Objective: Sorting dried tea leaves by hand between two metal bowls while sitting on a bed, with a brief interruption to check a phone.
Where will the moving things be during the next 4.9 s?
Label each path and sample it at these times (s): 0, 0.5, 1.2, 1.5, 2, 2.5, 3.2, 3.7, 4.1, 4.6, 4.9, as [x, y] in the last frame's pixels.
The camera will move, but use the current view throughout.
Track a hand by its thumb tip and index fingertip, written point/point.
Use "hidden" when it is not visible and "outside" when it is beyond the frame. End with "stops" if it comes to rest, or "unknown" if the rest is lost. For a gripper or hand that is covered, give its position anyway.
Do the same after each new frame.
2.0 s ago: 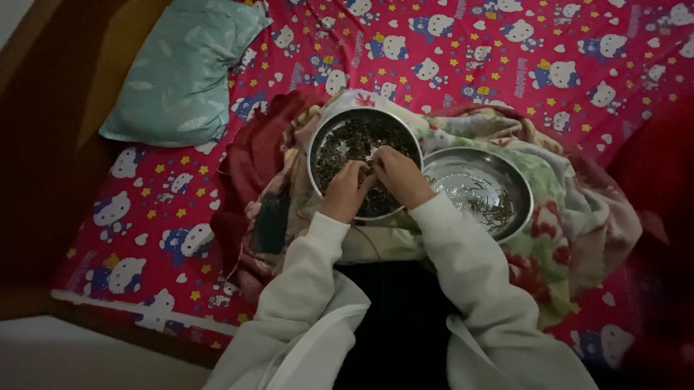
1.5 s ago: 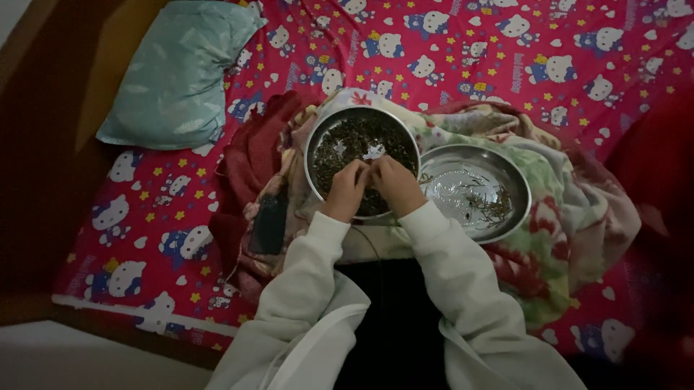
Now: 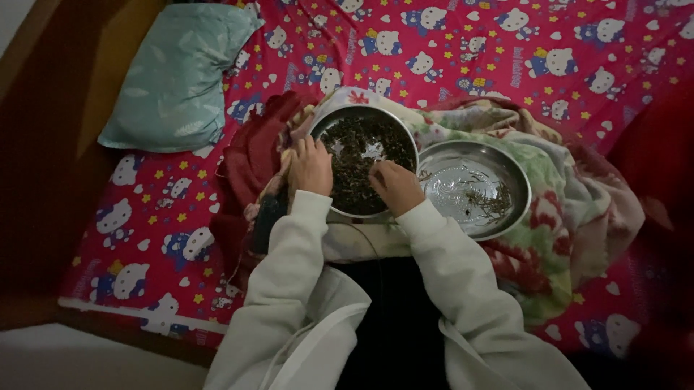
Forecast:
left hand: [331, 154]/[317, 145] [327, 149]/[321, 144] [331, 149]/[325, 143] [328, 151]/[326, 143] [353, 159]/[352, 159] [366, 172]/[366, 171] [337, 149]/[331, 150] [338, 151]/[336, 149] [339, 156]/[335, 151] [333, 156]/[333, 152] [331, 158]/[334, 153]
right hand: [369, 176]/[372, 174] [369, 177]/[373, 176] [369, 179]/[371, 176] [368, 179]/[372, 177] [371, 177]/[374, 172] [372, 172]/[375, 170] [447, 202]/[449, 201] [458, 212]/[464, 209] [460, 212]/[465, 210] [459, 213]/[464, 212] [457, 214]/[462, 215]

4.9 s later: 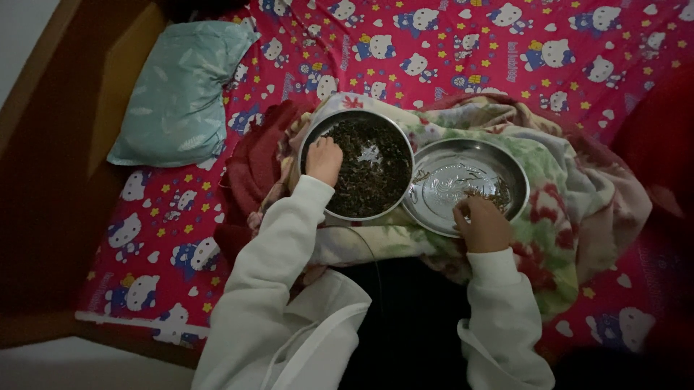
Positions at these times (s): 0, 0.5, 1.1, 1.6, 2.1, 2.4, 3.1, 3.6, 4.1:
left hand: [328, 162]/[331, 157] [327, 166]/[333, 157] [326, 162]/[334, 154] [339, 141]/[332, 149] [341, 157]/[332, 159] [341, 158]/[336, 158] [339, 161]/[338, 158] [341, 156]/[341, 158] [344, 155]/[346, 153]

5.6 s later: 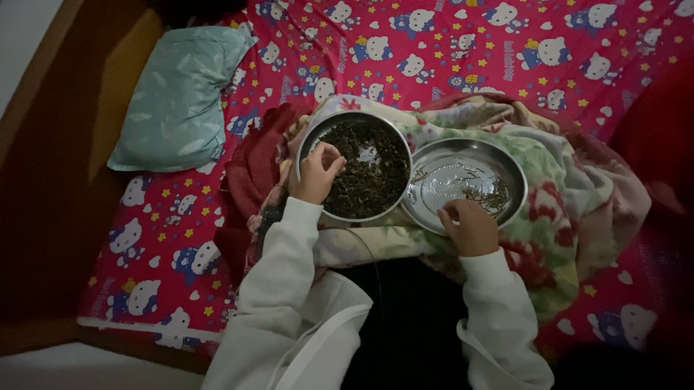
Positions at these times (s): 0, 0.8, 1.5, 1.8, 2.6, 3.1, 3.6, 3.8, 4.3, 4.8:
left hand: [341, 156]/[337, 158] [424, 200]/[420, 204] [381, 161]/[381, 157] [362, 155]/[366, 145] [349, 156]/[364, 150] [347, 152]/[358, 142] [359, 154]/[357, 158] [361, 161]/[359, 166] [365, 171]/[365, 171] [350, 176]/[349, 174]
right hand: [440, 211]/[445, 211] [427, 203]/[421, 205] [441, 204]/[445, 206] [441, 209]/[446, 208] [441, 212]/[445, 210] [443, 212]/[448, 210] [443, 212]/[450, 208] [449, 210]/[453, 207] [450, 204]/[456, 203] [409, 186]/[414, 182]

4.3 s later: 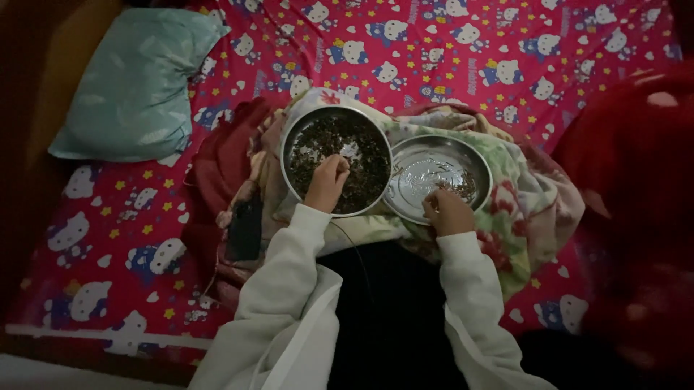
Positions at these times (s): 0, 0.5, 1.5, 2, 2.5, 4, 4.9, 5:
left hand: [346, 169]/[346, 169] [330, 173]/[330, 171] [342, 177]/[337, 180] [339, 180]/[339, 179] [337, 183]/[340, 181] [346, 176]/[340, 178] [341, 173]/[338, 176] [337, 171]/[335, 178]
right hand: [425, 204]/[430, 203] [388, 185]/[392, 182] [353, 174]/[357, 173] [351, 178]/[356, 176] [351, 175]/[353, 176] [383, 175]/[386, 170] [361, 168]/[362, 166] [360, 167]/[362, 166]

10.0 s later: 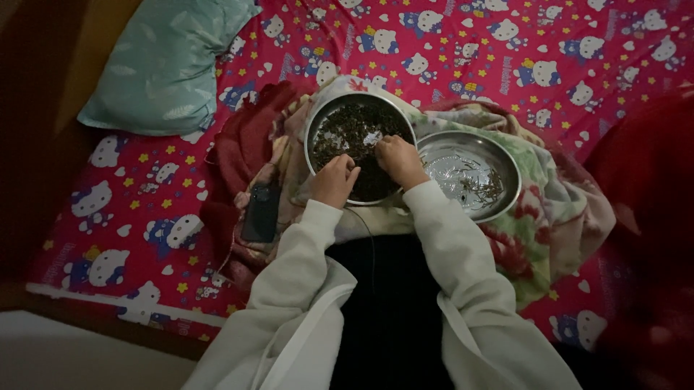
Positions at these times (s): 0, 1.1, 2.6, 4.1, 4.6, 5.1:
metal bowl full of tea leaves: [361, 148] [361, 148] [361, 148] [376, 69] [389, 40] [381, 44]
shallow metal bowl with a few stems: [463, 178] [463, 178] [463, 178] [504, 147] [489, 112] [468, 91]
left hand: [356, 169]/[351, 168] [363, 162]/[363, 158] [328, 145]/[322, 138] [324, 57]/[316, 48] [343, 43]/[330, 43] [352, 57]/[335, 66]
right hand: [382, 154]/[382, 154] [369, 161]/[372, 159] [413, 154]/[419, 148] [564, 154]/[568, 150] [538, 136]/[546, 134] [503, 110]/[511, 105]

